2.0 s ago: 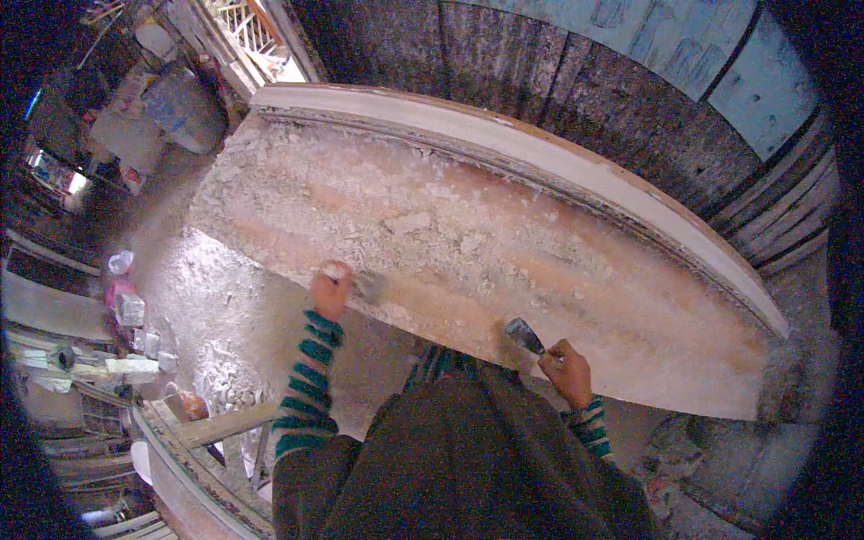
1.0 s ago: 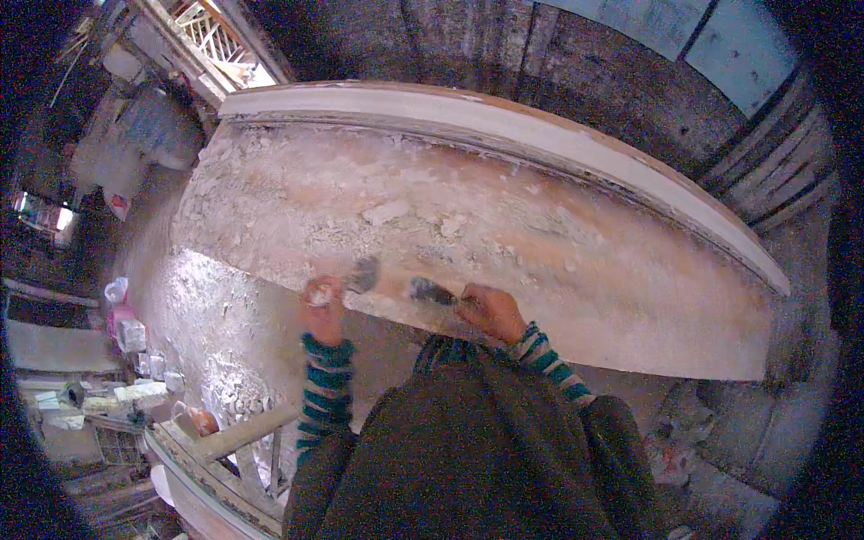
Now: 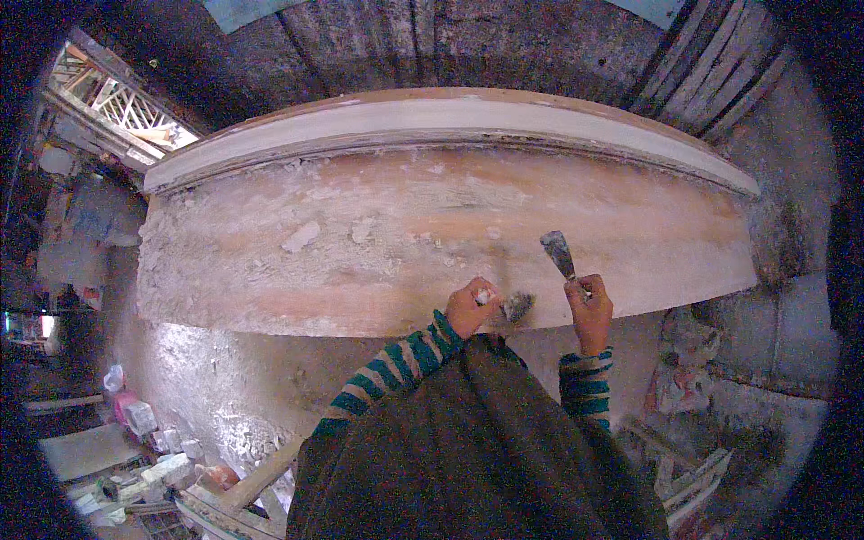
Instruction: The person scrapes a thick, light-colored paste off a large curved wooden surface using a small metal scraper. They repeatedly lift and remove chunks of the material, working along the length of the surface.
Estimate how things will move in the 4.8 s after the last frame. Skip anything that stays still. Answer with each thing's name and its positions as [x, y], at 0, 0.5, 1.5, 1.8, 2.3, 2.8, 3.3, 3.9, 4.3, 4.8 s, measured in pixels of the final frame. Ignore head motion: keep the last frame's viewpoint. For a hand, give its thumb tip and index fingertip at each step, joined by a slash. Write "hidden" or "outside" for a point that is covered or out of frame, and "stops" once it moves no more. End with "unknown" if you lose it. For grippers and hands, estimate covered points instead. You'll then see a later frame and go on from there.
dark metal scraper: [562, 261] [552, 278] [551, 269] [543, 286] [507, 249] [551, 267] [541, 258] [532, 264] [539, 238] [545, 219]
paste-coated gray scraper: [506, 304] [265, 293] [500, 310] [343, 279] [367, 260] [289, 224] [369, 239] [225, 263] [409, 269] [403, 282]
left hand: [485, 299]/[478, 288] [264, 295]/[254, 292] [487, 303]/[483, 296] [334, 278]/[329, 274] [356, 267]/[350, 259] [273, 228]/[266, 226] [341, 236]/[336, 232] [217, 262]/[212, 262] [393, 275]/[387, 268] [393, 287]/[385, 284]
right hand: [569, 285]/[580, 284] [564, 302]/[572, 298] [559, 287]/[571, 282] [555, 304]/[564, 299] [524, 269]/[535, 264] [556, 284]/[565, 284] [550, 278]/[559, 275] [545, 285]/[553, 281] [546, 256]/[556, 255] [566, 227]/[571, 224]

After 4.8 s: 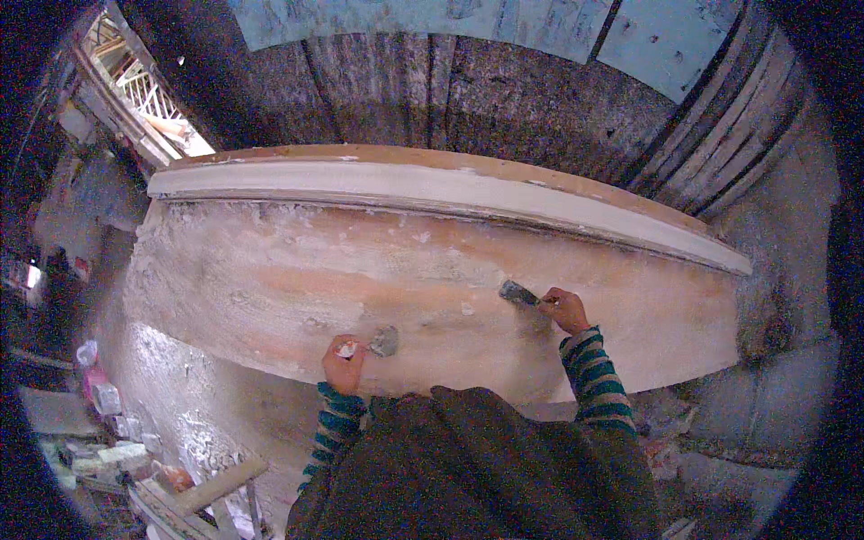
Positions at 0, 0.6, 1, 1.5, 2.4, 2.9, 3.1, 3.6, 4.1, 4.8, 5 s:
dark metal scraper: [524, 296] [510, 281] [509, 284] [509, 282] [536, 298] [428, 256] [438, 256] [488, 295] [475, 283] [471, 276] [468, 261]
paste-coated gray scraper: [374, 343] [370, 349] [371, 351] [394, 342] [258, 276] [395, 342] [435, 340] [425, 334] [425, 329] [390, 332] [391, 331]
left hand: [363, 347]/[357, 342] [358, 350]/[351, 349] [357, 351]/[350, 353] [386, 348]/[377, 344] [258, 275]/[250, 273] [380, 350]/[371, 349] [423, 346]/[415, 343] [417, 340]/[409, 338] [418, 333]/[408, 328] [388, 336]/[378, 330] [385, 335]/[376, 329]
right hand: [543, 306]/[549, 303] [529, 289]/[533, 282] [529, 291]/[530, 285] [527, 287]/[540, 278] [550, 308]/[562, 305] [432, 264]/[438, 252] [451, 260]/[458, 248] [500, 312]/[512, 309] [486, 298]/[498, 298] [475, 285]/[488, 284] [475, 276]/[486, 274]

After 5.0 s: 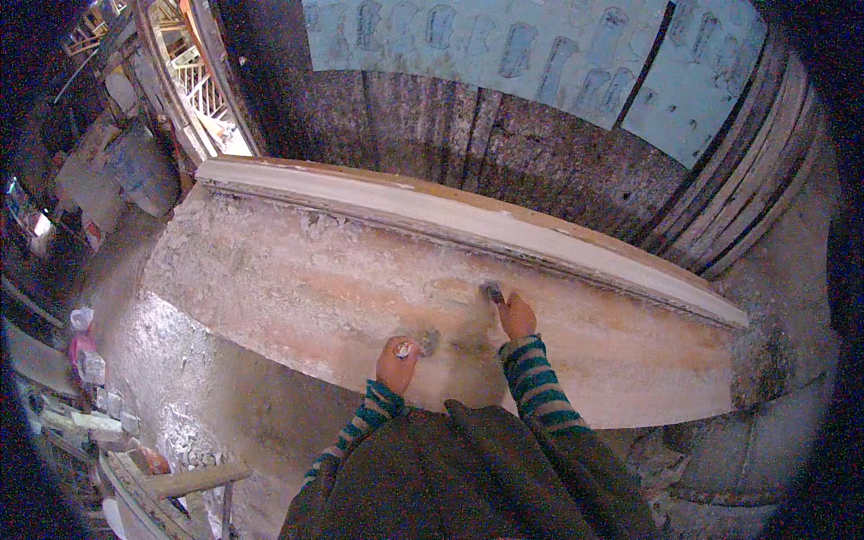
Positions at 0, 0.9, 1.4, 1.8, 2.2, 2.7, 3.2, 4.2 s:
dark metal scraper: [495, 294] [518, 303] [516, 306] [513, 308] [485, 321] [458, 312] [436, 304] [433, 279]
right hand: [500, 309]/[510, 308] [524, 316]/[533, 317] [523, 316]/[533, 317] [521, 317]/[531, 317] [495, 331]/[503, 327] [467, 324]/[478, 318] [444, 315]/[453, 308] [446, 285]/[456, 280]

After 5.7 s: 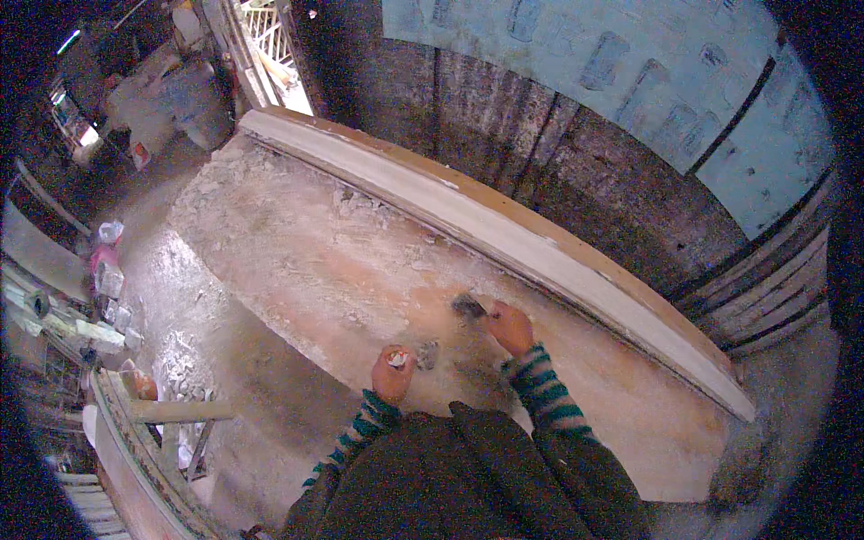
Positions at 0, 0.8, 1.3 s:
dark metal scraper: [474, 309] [470, 304] [534, 322]
right hand: [481, 318]/[490, 314] [477, 317]/[487, 313] [541, 335]/[551, 335]

